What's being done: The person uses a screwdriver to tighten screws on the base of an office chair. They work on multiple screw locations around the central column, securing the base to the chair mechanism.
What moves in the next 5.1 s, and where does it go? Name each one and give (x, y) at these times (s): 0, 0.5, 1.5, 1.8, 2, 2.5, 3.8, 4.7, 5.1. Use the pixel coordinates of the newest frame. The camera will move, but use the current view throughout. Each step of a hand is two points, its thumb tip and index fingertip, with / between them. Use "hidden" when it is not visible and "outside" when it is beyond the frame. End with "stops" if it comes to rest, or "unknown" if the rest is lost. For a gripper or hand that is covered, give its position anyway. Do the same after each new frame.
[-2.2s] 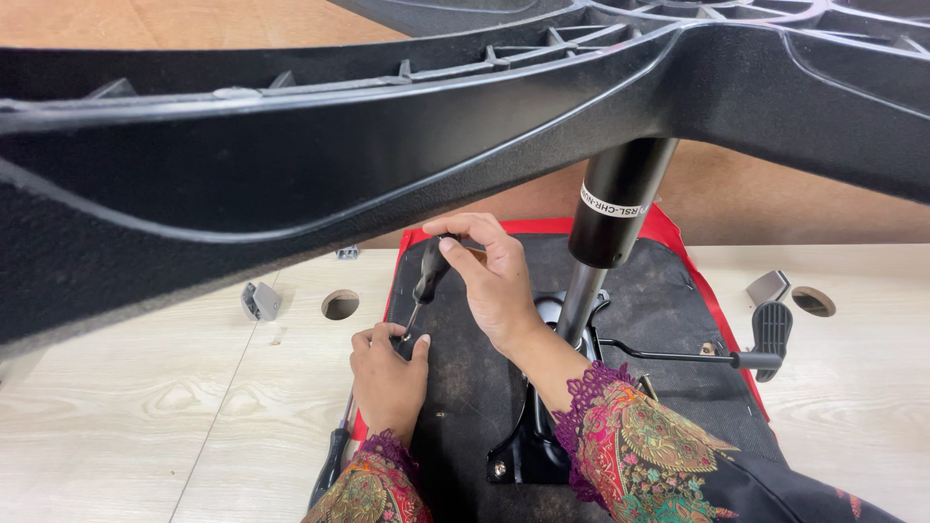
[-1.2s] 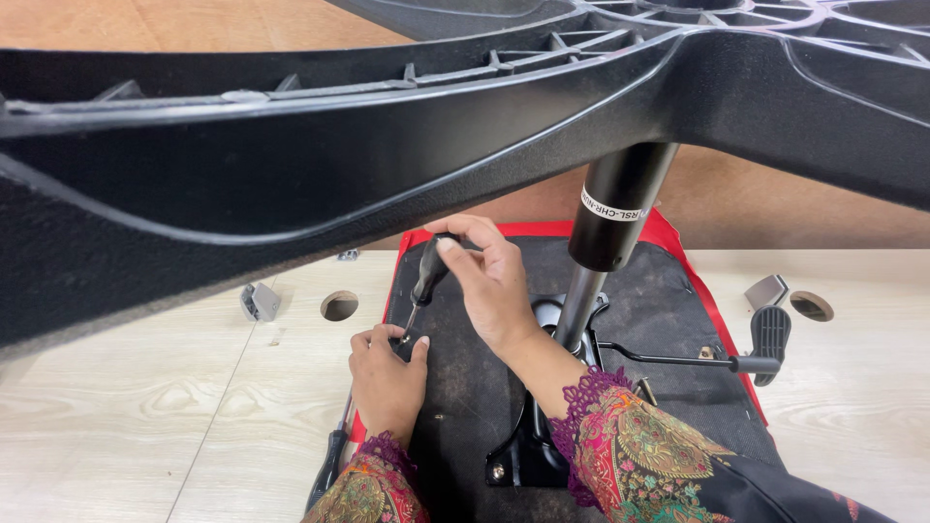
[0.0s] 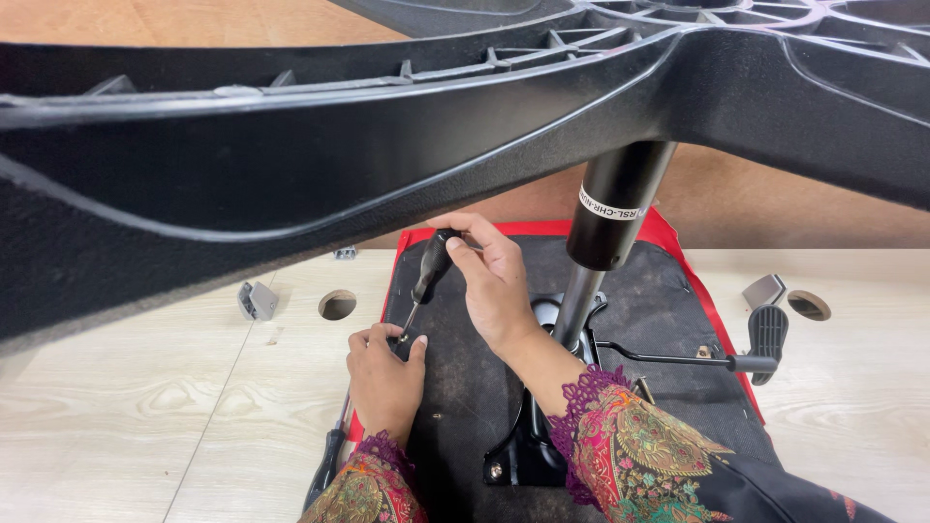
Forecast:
right hand: (448, 242)/(427, 229) (437, 243)/(425, 230) (437, 248)/(423, 230) (425, 248)/(425, 226) (437, 245)/(433, 226) (433, 244)/(430, 229) (426, 250)/(426, 232) (445, 242)/(437, 229) (444, 241)/(433, 228)

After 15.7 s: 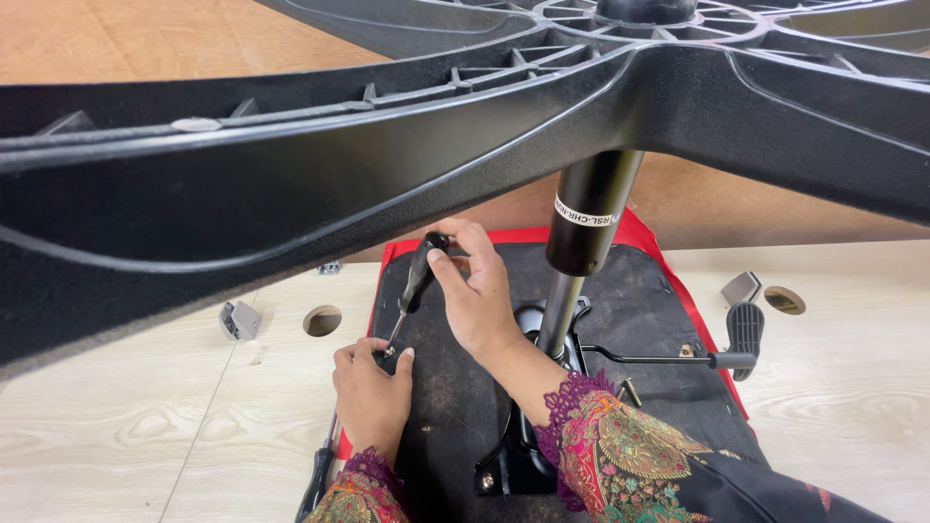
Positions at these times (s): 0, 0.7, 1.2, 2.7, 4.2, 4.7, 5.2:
right hand: (430, 252)/(423, 235) (436, 247)/(427, 233) (429, 250)/(423, 235) (437, 246)/(425, 231) (414, 262)/(415, 238) (417, 259)/(416, 231) (437, 253)/(424, 228)

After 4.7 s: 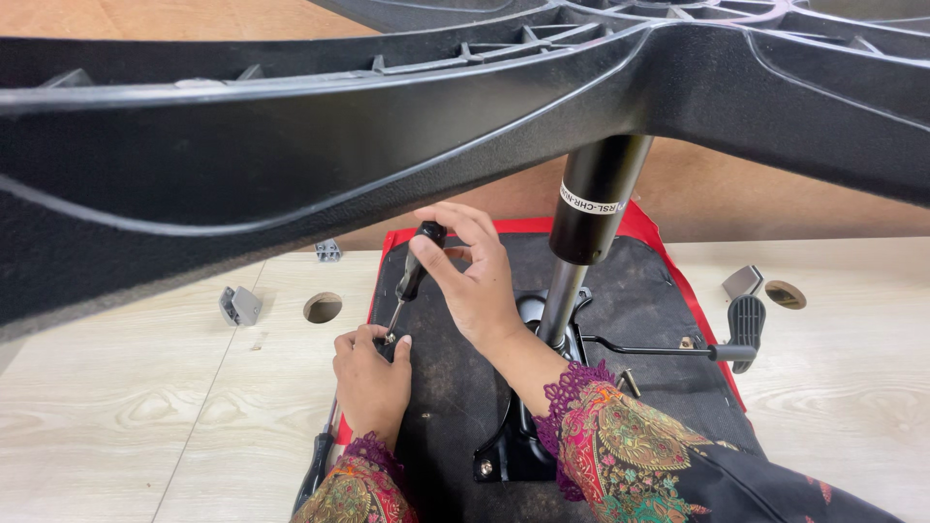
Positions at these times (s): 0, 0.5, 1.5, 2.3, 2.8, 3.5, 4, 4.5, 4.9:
black-handled screwdriver: (410, 282) (416, 278) (413, 278) (407, 281) (406, 278) (402, 279) (398, 282) (397, 287) (391, 290)
right hand: (421, 245)/(420, 217) (441, 240)/(428, 215) (416, 251)/(419, 215) (420, 247)/(422, 215) (425, 242)/(418, 213) (421, 239)/(412, 212) (418, 244)/(408, 216) (417, 245)/(407, 221) (405, 251)/(405, 227)

